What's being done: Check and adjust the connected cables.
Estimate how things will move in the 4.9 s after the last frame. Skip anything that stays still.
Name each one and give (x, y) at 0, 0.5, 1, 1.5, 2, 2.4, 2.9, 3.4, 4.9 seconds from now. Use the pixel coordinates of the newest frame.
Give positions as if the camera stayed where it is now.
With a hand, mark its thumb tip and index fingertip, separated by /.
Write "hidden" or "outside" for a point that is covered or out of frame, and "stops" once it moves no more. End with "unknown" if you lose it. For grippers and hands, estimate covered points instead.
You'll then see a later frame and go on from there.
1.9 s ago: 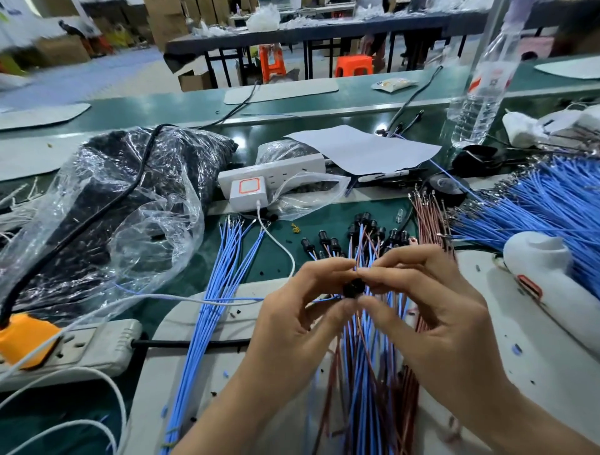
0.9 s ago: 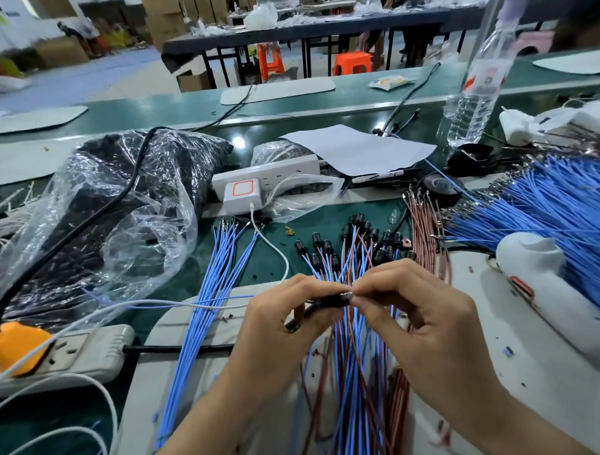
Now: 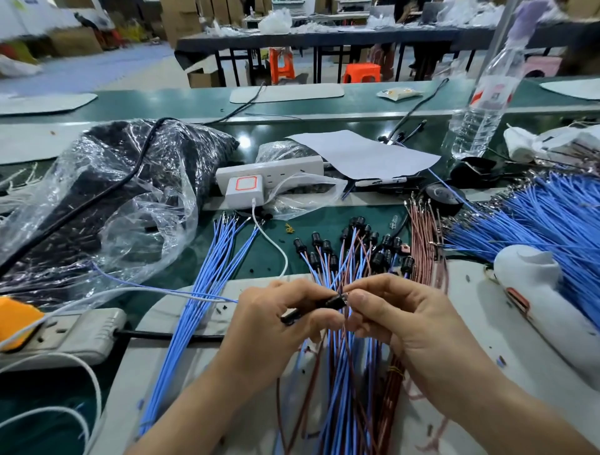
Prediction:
black bulb socket with blue and brown wires: (335, 302) (337, 315) (341, 330) (341, 312) (341, 309) (341, 315) (349, 308) (428, 232) (305, 257)
left hand: (352, 314)/(347, 295) (351, 333)/(347, 313) (354, 351)/(353, 337) (349, 323)/(347, 318) (349, 313)/(357, 297) (350, 315)/(362, 300) (346, 313)/(353, 280) (309, 296)/(334, 266) (205, 285)/(192, 239)
right hand: (356, 309)/(342, 295) (345, 315)/(345, 311) (352, 335)/(351, 332) (347, 314)/(351, 317) (352, 309)/(313, 316) (361, 323)/(317, 320) (371, 310)/(324, 309) (444, 217)/(403, 228) (317, 250)/(302, 249)

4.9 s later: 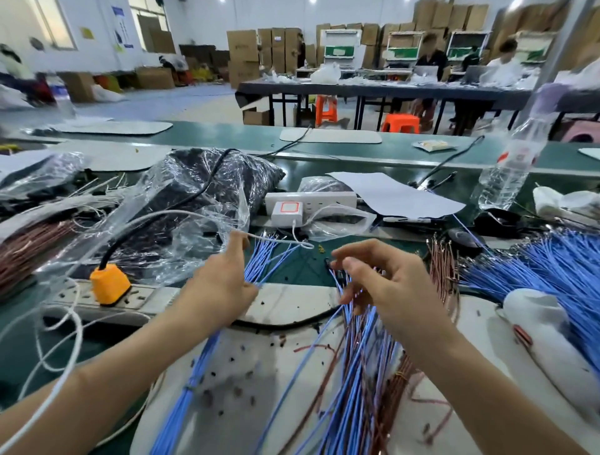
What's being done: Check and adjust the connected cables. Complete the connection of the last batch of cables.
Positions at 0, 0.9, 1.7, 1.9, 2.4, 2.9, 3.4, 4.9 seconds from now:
single blue wire: hidden hidden hidden hidden (295, 322) (351, 242) (453, 280) (459, 274)
left hand: (249, 281)/(245, 244) (266, 244)/(283, 238) (218, 240)/(224, 228) (214, 238)/(217, 238) (240, 264)/(245, 272) (276, 297)/(265, 308) (384, 287)/(398, 266) (366, 292)/(373, 276)
right hand: (346, 261)/(335, 257) (232, 301)/(225, 305) (255, 332)/(250, 348) (262, 325)/(259, 345) (275, 305)/(263, 319) (400, 223)/(371, 232) (500, 245)/(448, 253) (444, 261)/(409, 271)

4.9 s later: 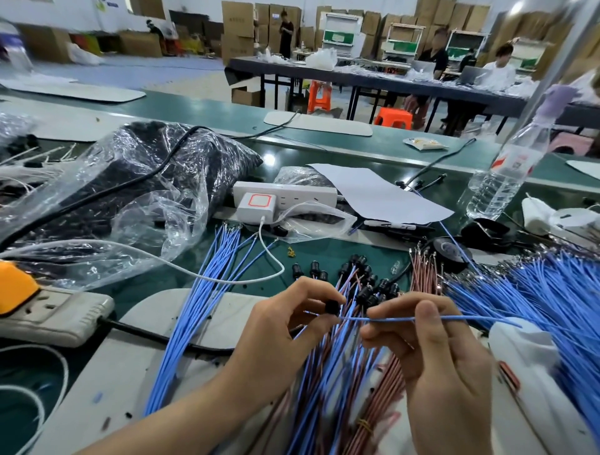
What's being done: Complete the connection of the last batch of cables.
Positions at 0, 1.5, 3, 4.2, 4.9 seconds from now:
black bulb socket: (332, 308) (328, 313) (348, 324) (345, 316) (347, 262)
single blue wire: (450, 318) (445, 344) (430, 351) (419, 318) (315, 258)
left hand: (334, 316)/(343, 299) (328, 324)/(342, 297) (330, 327)/(336, 323) (319, 314)/(320, 321) (271, 261)/(279, 271)
right hand: (433, 301)/(386, 302) (414, 313)/(380, 319) (358, 311)/(338, 306) (425, 284)/(383, 306) (354, 259)/(357, 257)

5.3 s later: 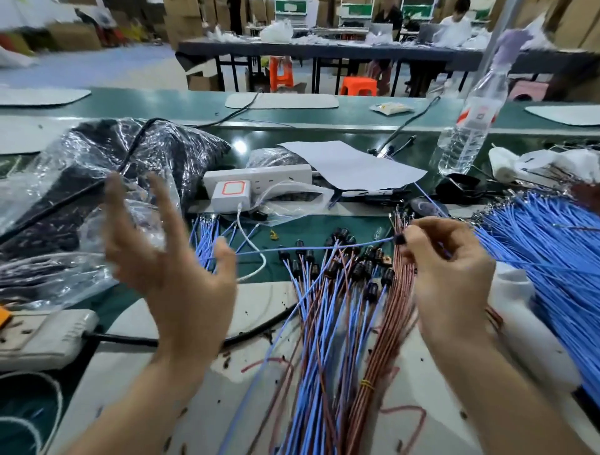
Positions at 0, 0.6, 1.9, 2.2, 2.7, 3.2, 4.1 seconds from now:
black bulb socket: (400, 240) (326, 285) (326, 291) (326, 291) (327, 292) (327, 277) (318, 283)
single blue wire: (314, 248) (227, 259) (235, 246) (235, 245) (236, 246) (229, 241) (231, 243)
left hand: (219, 234)/(161, 177) (320, 289)/(326, 264) (312, 291)/(325, 283) (314, 292)/(330, 282) (316, 291)/(327, 283) (325, 292)/(326, 260) (321, 292)/(321, 276)
right hand: (408, 225)/(414, 222) (314, 291)/(330, 275) (314, 299)/(320, 282) (315, 298)/(321, 280) (317, 296)/(324, 282) (318, 285)/(332, 274) (394, 296)/(408, 308)

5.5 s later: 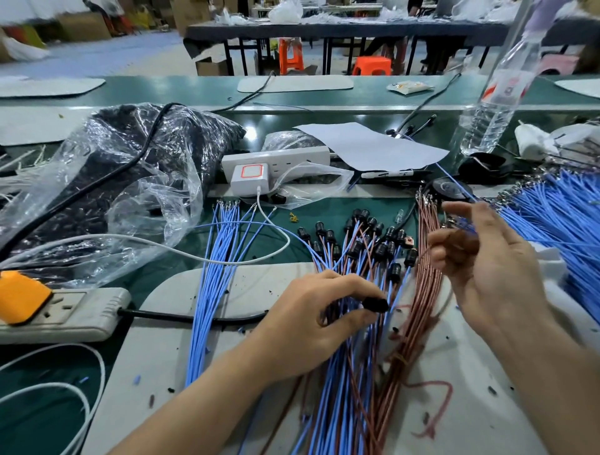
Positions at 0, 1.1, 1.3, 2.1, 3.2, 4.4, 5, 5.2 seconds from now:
black bulb socket: (375, 304) (345, 272) (348, 275) (353, 276) (231, 220) (354, 268) stops
single blue wire: (277, 227) (267, 224) (268, 225) (252, 227) (302, 238) (270, 217) stops
single brown wire: (448, 291) (462, 234) (465, 233) (383, 260) (319, 313) hidden hidden hidden
left hand: (374, 309)/(383, 293) (347, 280)/(359, 251) (352, 281)/(362, 252) (361, 279)/(358, 259) (233, 221)/(239, 216) (360, 269)/(358, 249) (357, 275)/(359, 253) (356, 275)/(355, 254)
right hand: (475, 199)/(445, 205) (500, 190)/(450, 201) (500, 192)/(453, 201) (382, 239)/(349, 224) (399, 396)/(389, 386) (352, 275)/(350, 255) (348, 275)/(343, 265) (350, 270)/(342, 261)

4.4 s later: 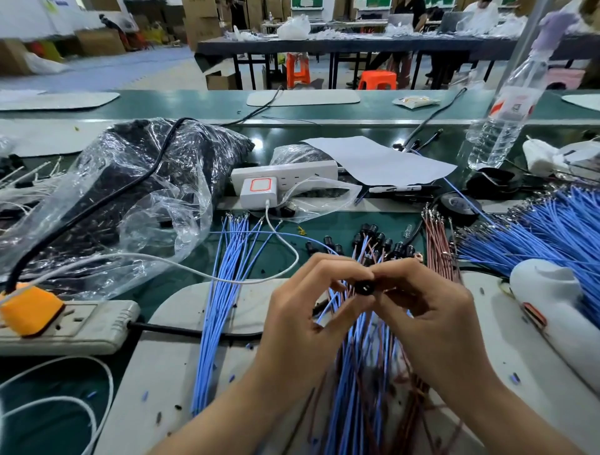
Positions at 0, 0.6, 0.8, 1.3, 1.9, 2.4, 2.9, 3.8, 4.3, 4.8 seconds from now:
black bulb socket: (365, 287) (365, 287) (365, 288) (368, 290) (332, 259) (307, 244) (303, 244) (361, 286) (363, 294) (364, 299)
single blue wire: (281, 234) (282, 235) (284, 234) (286, 235) (268, 228) (253, 223) (252, 221) (301, 232) (287, 229) (279, 242)
left hand: (371, 288)/(369, 268) (367, 293)/(370, 271) (366, 293)/(366, 272) (368, 295)/(368, 275) (342, 267)/(339, 253) (316, 252)/(317, 235) (314, 249)/(315, 232) (361, 294)/(366, 273) (368, 300)/(370, 278) (370, 305)/(368, 289)
right hand: (363, 293)/(361, 274) (357, 293)/(354, 283) (360, 288)/(352, 279) (364, 286)/(352, 283) (372, 230)/(352, 218) (289, 205)/(284, 201) (300, 205)/(300, 202) (388, 292)/(389, 276) (371, 295)/(369, 276) (383, 302)/(378, 294)

